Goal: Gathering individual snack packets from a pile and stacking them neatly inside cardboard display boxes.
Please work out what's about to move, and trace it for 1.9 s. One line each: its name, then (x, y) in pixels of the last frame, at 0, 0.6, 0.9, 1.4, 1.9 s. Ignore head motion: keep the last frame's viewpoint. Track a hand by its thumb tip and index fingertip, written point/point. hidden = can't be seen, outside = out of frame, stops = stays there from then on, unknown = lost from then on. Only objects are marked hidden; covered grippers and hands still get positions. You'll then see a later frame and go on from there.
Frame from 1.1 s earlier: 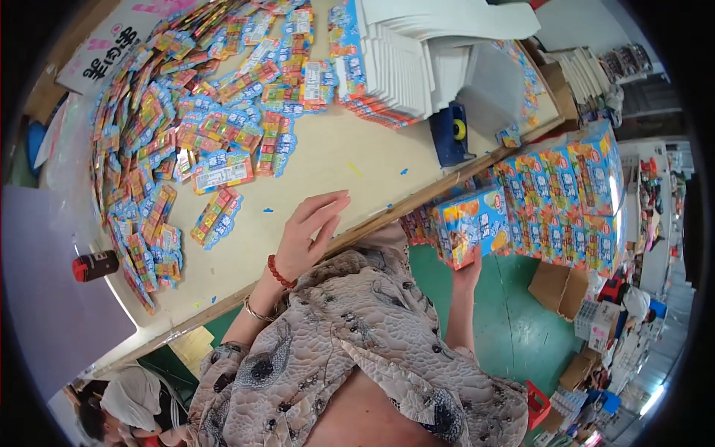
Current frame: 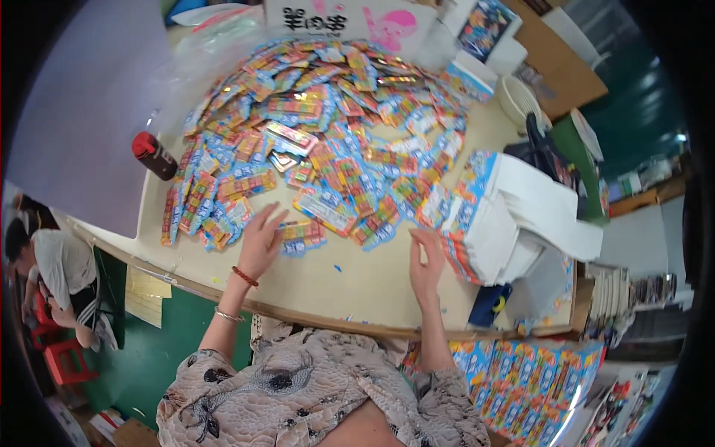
pile of colorful snack packets: (318, 134) (318, 134) (309, 121) (307, 130) (323, 144)
left hand: (279, 233)/(286, 214) (251, 79)/(246, 71) (258, 53)/(247, 49) (255, 74)/(265, 67) (285, 81)/(288, 74)
right hand: (417, 241)/(417, 232) (380, 74)/(385, 72) (366, 52)/(370, 50) (348, 60)/(350, 57) (362, 89)/(368, 79)

